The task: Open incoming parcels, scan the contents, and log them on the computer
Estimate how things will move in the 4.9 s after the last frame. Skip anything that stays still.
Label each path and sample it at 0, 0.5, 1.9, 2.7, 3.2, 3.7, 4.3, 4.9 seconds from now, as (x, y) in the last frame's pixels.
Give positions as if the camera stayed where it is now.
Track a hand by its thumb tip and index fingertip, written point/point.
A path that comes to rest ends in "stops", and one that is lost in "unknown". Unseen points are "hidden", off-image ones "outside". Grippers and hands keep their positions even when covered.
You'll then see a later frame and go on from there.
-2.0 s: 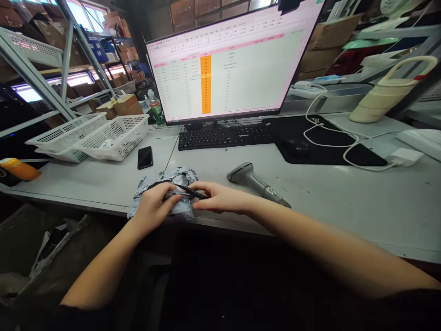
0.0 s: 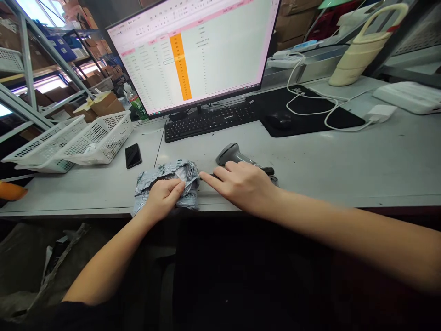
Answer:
gray plastic mailer bag: (166, 184) (166, 182) (167, 195) (158, 195) (169, 205) (158, 218) (173, 210) (171, 220)
black craft knife: (266, 171) hidden (233, 178) stops
left hand: (185, 182)/(171, 195) (185, 185)/(171, 195) (175, 228)/(160, 239) (164, 228)/(154, 217) (147, 232)/(152, 235) (167, 239)/(160, 215) (180, 213)/(178, 206) (164, 245)/(154, 244)
right hand: (217, 177)/(204, 177) (216, 183)/(201, 173) (187, 216)/(190, 213) (198, 222)/(209, 226) (199, 216)/(183, 193) (174, 202)/(179, 202) (187, 174)/(192, 169) (195, 178)/(196, 169)

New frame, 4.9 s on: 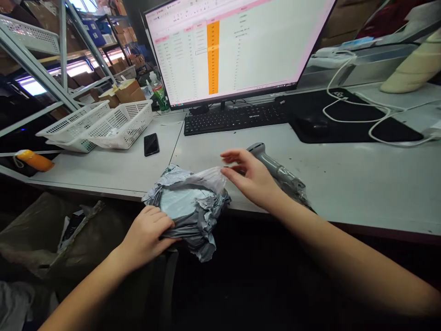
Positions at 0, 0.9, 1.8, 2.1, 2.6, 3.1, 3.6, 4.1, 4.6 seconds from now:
gray plastic mailer bag: (187, 210) (188, 224) (167, 213) (176, 206) (194, 194) (179, 217) (180, 174) (144, 211) (156, 209)
light blue product box: (182, 201) (194, 218) (176, 203) (177, 186) hidden hidden hidden (162, 174) (167, 174)
clear plastic bag: (212, 179) (221, 200) hidden hidden hidden (207, 212) (206, 177) (177, 225) (183, 222)
left hand: (180, 231)/(169, 229) (172, 245)/(160, 252) unknown
right hand: (220, 172)/(221, 163) (225, 220)/(241, 237) (199, 245)/(204, 216) (207, 215)/(206, 212) (215, 188)/(201, 188) (207, 227)/(196, 207) (200, 185)/(210, 187) (186, 235)/(178, 214) (191, 208)/(176, 186)

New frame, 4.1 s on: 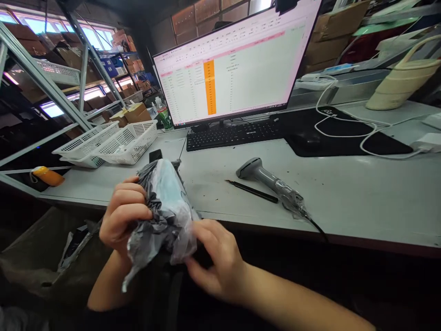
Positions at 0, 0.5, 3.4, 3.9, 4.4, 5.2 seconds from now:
gray plastic mailer bag: (153, 221) (163, 220) (124, 193) hidden hidden hidden
light blue product box: (169, 188) (173, 189) hidden (211, 172) (183, 199) (189, 200)
clear plastic bag: (182, 234) (187, 231) hidden (234, 175) (206, 198) (224, 193)
gray barcode scanner: (269, 182) (269, 182) (269, 182) (269, 182) (269, 182) (264, 159)
left hand: (150, 213)/(148, 215) (168, 203)/(162, 200) (124, 195)/(129, 191) unknown
right hand: (190, 246)/(183, 225) (194, 220)/(181, 199) unknown

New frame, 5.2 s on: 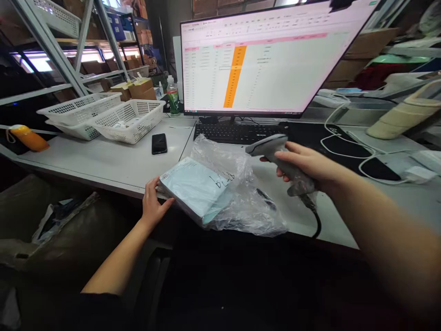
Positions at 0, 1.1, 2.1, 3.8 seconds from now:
light blue product box: (195, 190) (194, 187) (161, 174) (179, 180)
clear plastic bag: (233, 188) (233, 189) (166, 149) (251, 132)
gray barcode scanner: (284, 162) (296, 162) (353, 187) (353, 187)
left hand: (173, 197)/(159, 178) (201, 223)/(201, 204) (159, 183)/(140, 172) (164, 195)/(154, 175)
right hand: (270, 156)/(263, 149) (277, 163)/(275, 150) (269, 149)/(264, 138) (246, 207)/(240, 185)

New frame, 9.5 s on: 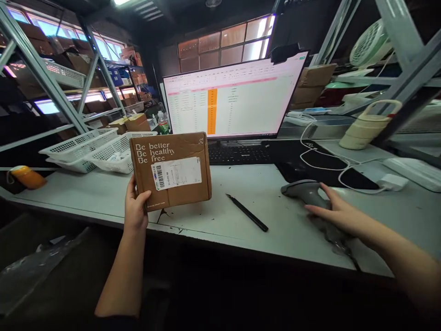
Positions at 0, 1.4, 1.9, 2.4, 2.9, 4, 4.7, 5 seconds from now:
black craft knife: (248, 212) (248, 212) (248, 212) (248, 212) (240, 188) (257, 185) (243, 175) (243, 186)
brown cardboard parcel: (171, 171) (146, 176) (146, 187) (144, 178) (165, 173) (203, 182) (210, 190) (213, 191)
left hand: (152, 189)/(140, 172) (142, 200)/(146, 185) (137, 203)/(138, 193) (139, 193)/(147, 182) (149, 196)/(154, 188) (172, 150)/(174, 148) (225, 172)/(229, 162) (222, 169)/(226, 163)

